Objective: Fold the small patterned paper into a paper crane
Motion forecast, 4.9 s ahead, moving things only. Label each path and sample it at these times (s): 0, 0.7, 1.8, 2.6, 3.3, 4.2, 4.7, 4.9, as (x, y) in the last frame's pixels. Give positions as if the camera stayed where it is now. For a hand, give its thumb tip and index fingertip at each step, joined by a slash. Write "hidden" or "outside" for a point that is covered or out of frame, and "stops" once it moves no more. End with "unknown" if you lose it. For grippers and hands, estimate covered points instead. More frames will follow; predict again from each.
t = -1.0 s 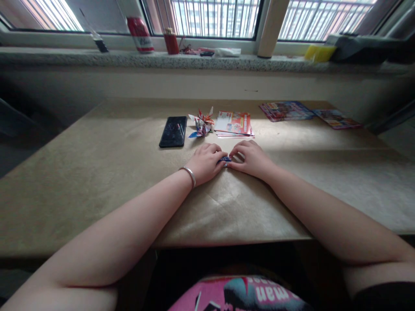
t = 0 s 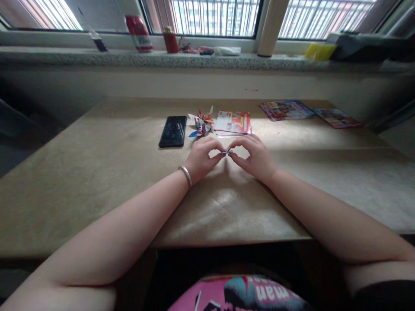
left hand: (224, 153)/(224, 154) (230, 155)/(223, 156) (230, 155)/(225, 150) (227, 151)/(225, 149) (231, 159)/(226, 157) stops

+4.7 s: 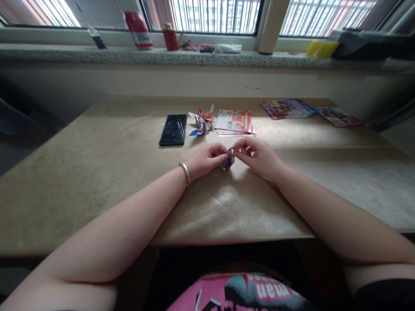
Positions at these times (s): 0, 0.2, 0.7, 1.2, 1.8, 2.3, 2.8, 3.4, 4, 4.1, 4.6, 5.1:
small patterned folded paper: (228, 159) (229, 160) (228, 158) (227, 154) (225, 153) (225, 153) (225, 154) (223, 156) (224, 153) stops

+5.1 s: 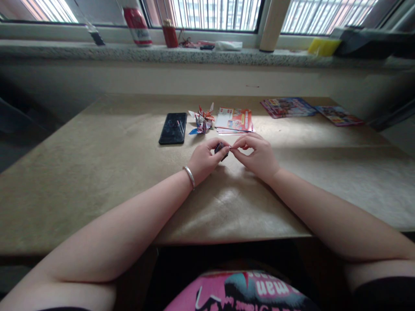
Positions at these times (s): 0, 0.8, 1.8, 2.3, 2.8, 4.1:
right hand: (233, 149)/(233, 151) (229, 151)/(231, 153) (226, 152)/(229, 155) (229, 151)/(232, 151) (225, 158)/(227, 155) (226, 155)/(231, 151)

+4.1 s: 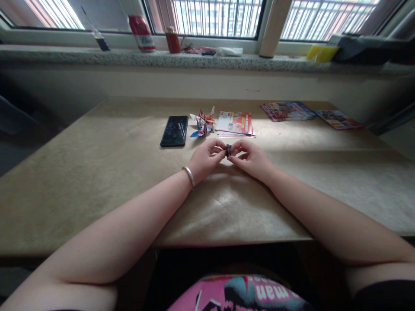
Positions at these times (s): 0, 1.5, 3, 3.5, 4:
right hand: (227, 158)/(231, 154) (233, 152)/(236, 155) (229, 154)/(234, 154) (230, 149)/(234, 151) (227, 149)/(233, 149)

